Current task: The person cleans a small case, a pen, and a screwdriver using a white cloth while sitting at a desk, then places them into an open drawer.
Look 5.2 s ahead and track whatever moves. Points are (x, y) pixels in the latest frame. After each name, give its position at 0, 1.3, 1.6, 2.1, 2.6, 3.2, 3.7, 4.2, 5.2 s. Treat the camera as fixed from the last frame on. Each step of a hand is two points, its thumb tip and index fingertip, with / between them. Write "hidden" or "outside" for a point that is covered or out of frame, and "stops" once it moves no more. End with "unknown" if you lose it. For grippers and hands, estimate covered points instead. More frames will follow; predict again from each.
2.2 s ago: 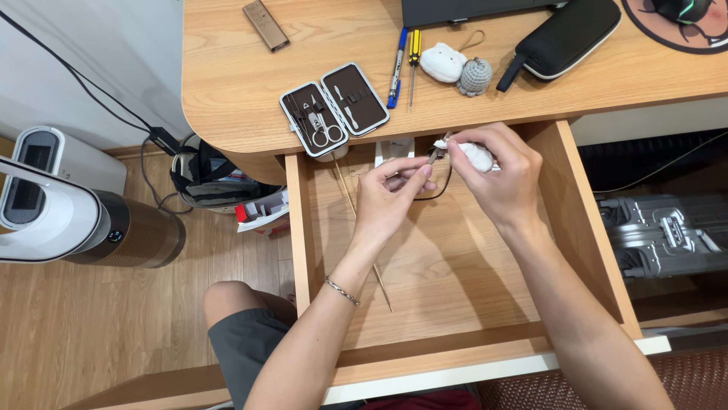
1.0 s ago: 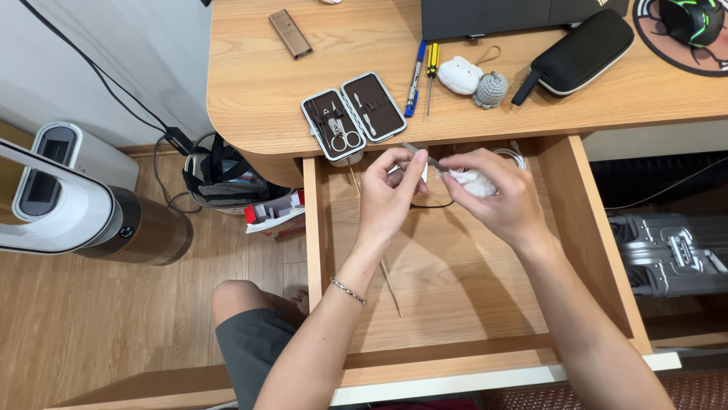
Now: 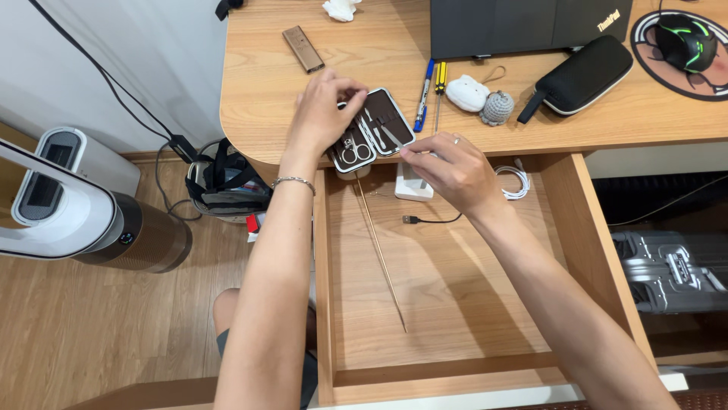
plaid manicure case: (370, 129) (366, 127) (365, 126) (367, 127) (367, 127) (373, 118) (381, 117) (392, 127) (449, 190)
crumpled white cloth: hidden hidden hidden (430, 137) (424, 137) (419, 140) (418, 143) (453, 137) (513, 167)
left hand: (365, 95)/(362, 94) (361, 95)/(362, 92) (361, 96)/(363, 93) (355, 64)/(354, 71) (358, 186)/(319, 82) (383, 164)/(334, 65) (393, 149)/(369, 71) (383, 126)/(377, 111) (426, 168)/(457, 167)
right hand: (409, 162)/(407, 155) (404, 157)/(396, 147) (398, 152)/(389, 144) (410, 126)/(411, 114) (414, 133)/(422, 129) (404, 126)/(401, 112) (402, 128)/(398, 114) (418, 133)/(420, 110) (490, 159)/(502, 151)

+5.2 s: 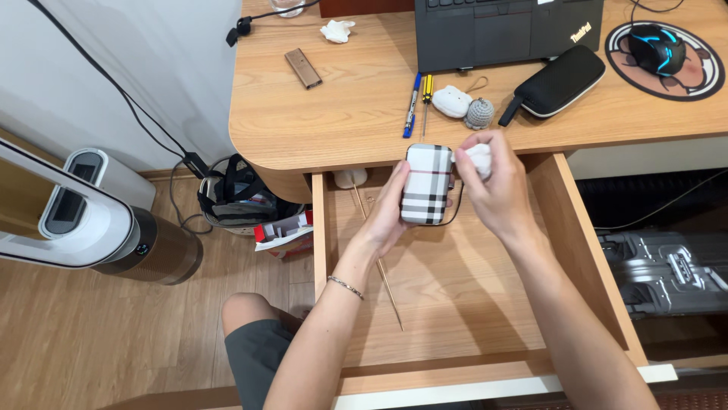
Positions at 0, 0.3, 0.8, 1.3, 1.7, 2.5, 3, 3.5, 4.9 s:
plaid manicure case: (427, 184) (428, 193) (421, 189) (419, 187) (419, 186) (390, 169) (415, 189) (421, 197) (384, 173)
crumpled white cloth: (479, 159) (448, 165) (409, 174) (399, 180) (397, 179) (409, 166) (418, 158) (422, 161) (383, 210)
left hand: (403, 164)/(433, 164) (415, 174)/(432, 164) (398, 170)/(423, 161) (384, 165)/(417, 159) (369, 161)/(417, 150) (362, 160)/(403, 149) (389, 166)/(426, 170) (402, 169)/(426, 165) (367, 163)/(389, 164)
right hand: (458, 153)/(468, 146) (445, 171)/(443, 156) (418, 187)/(404, 174) (418, 192)/(409, 183) (412, 190)/(407, 183) (403, 196)/(401, 184) (430, 167)/(431, 157) (431, 172)/(431, 165) (394, 217)/(392, 205)

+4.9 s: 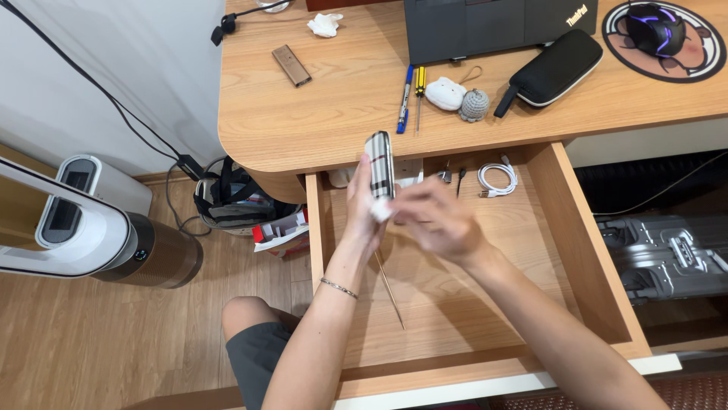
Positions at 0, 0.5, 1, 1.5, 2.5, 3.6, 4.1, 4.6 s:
plaid manicure case: (381, 170) (387, 174) (371, 174) (421, 196) (393, 173) (400, 172) (408, 191) (410, 194)
crumpled white cloth: (381, 210) (391, 188) (408, 182) (423, 152) (384, 203) (390, 200) (429, 151) (425, 159)
left hand: (363, 160)/(386, 161) (370, 160)/(387, 157) (364, 164)/(380, 157) (404, 171)/(444, 187) (357, 159)/(412, 150) (365, 157)/(411, 145) (394, 166)/(419, 178) (399, 165)/(420, 186)
right hand: (392, 216)/(389, 205) (400, 197)/(398, 187) (422, 188)/(424, 175) (431, 168)/(431, 154) (395, 212)/(389, 202) (397, 215)/(390, 204) (439, 165)/(439, 151) (434, 172)/(433, 159)

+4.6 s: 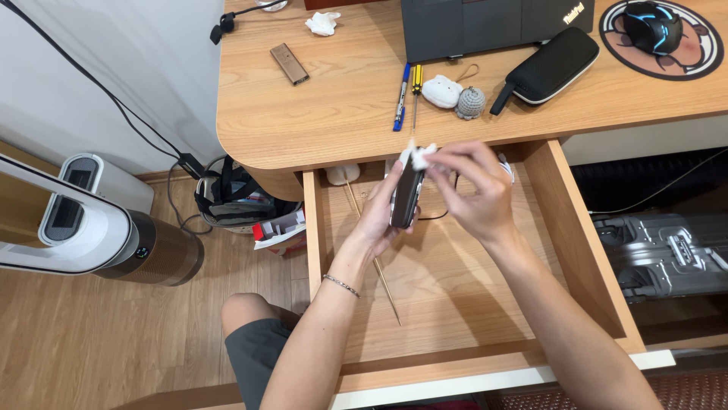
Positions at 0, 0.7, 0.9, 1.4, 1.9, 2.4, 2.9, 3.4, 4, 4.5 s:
plaid manicure case: (406, 190) (376, 169) (379, 167) (370, 166) (430, 216) (430, 255) stops
crumpled white cloth: (421, 156) (376, 211) (389, 188) (372, 213) (493, 123) (497, 119) (495, 117) (493, 120) (482, 121) (460, 146)
left hand: (396, 163)/(416, 184) (355, 153)/(383, 160) (358, 157)/(386, 159) (346, 158)/(374, 159) (432, 199)/(435, 191) (439, 239)/(429, 220) (432, 241)/(421, 215) (416, 127)/(402, 125) (409, 90)/(386, 74) (399, 126)/(391, 127)
right hand: (430, 168)/(428, 155) (392, 222)/(385, 211) (402, 199)/(398, 188) (392, 223)/(380, 215) (496, 127)/(504, 118) (501, 123)/(508, 115) (499, 123)/(506, 114) (499, 123)/(504, 113) (485, 129)/(488, 118) (469, 134)/(462, 120)

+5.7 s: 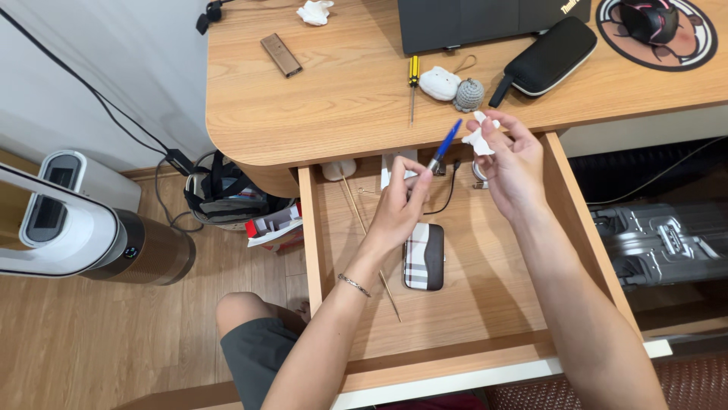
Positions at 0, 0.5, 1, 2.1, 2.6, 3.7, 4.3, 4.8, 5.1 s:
crumpled white cloth: (481, 134) (423, 156) (429, 144) (449, 129) (404, 163) (452, 131) (442, 132) (427, 152) (454, 135)
blue pen: (437, 158) (422, 151) (423, 152) (431, 165) (424, 148) (434, 154) (429, 156) (422, 150) (439, 162)
left hand: (427, 175)/(422, 178) (415, 172)/(416, 167) (416, 173)/(411, 173) (423, 178)/(422, 179) (410, 174)/(415, 162) (424, 179)/(426, 169) (423, 179)/(424, 168) (414, 173)/(423, 170) (425, 180)/(439, 182)
right hand: (482, 125)/(478, 118) (427, 163)/(428, 152) (430, 154)/(431, 144) (448, 138)/(451, 132) (418, 178)/(415, 160) (453, 144)/(447, 132) (449, 149)/(443, 133) (438, 157)/(434, 141) (466, 134)/(459, 123)

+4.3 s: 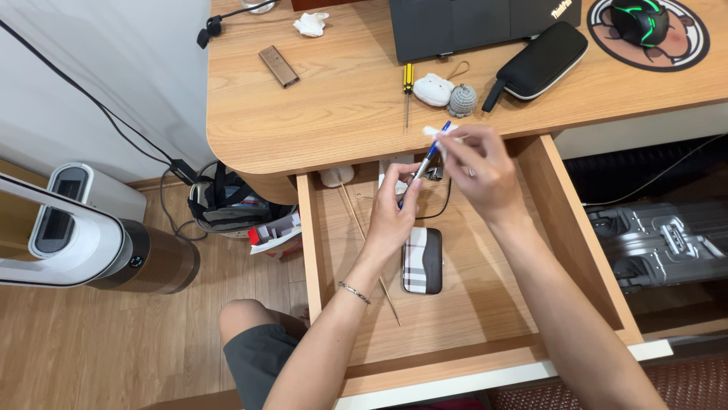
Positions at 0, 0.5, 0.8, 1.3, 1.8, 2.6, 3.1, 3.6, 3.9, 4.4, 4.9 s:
crumpled white cloth: (438, 136) (425, 156) (451, 139) (417, 170) (421, 167) (443, 148) (431, 157) (431, 162) (416, 185) (429, 164) (424, 158)
blue pen: (427, 159) (419, 154) (436, 165) (415, 157) (419, 159) (428, 160) (426, 157) (433, 149) (406, 177) (374, 160) (401, 164)
left hand: (420, 182)/(422, 171) (412, 177)/(421, 173) (423, 183)/(437, 185) (414, 180)/(408, 174) (415, 179)/(408, 174) (415, 183)/(415, 172) (419, 180)/(407, 181) (422, 183)/(415, 168) (411, 173)/(410, 158) (358, 160)/(364, 158) (387, 165)/(393, 166)
right hand: (446, 153)/(439, 137) (436, 160)/(432, 145) (462, 138)/(455, 127) (425, 163)/(422, 153) (430, 159)/(424, 148) (449, 144)/(441, 139) (435, 151)/(429, 142) (428, 160)/(425, 148) (409, 188)/(407, 166) (421, 167)/(425, 153) (421, 168)/(426, 159)

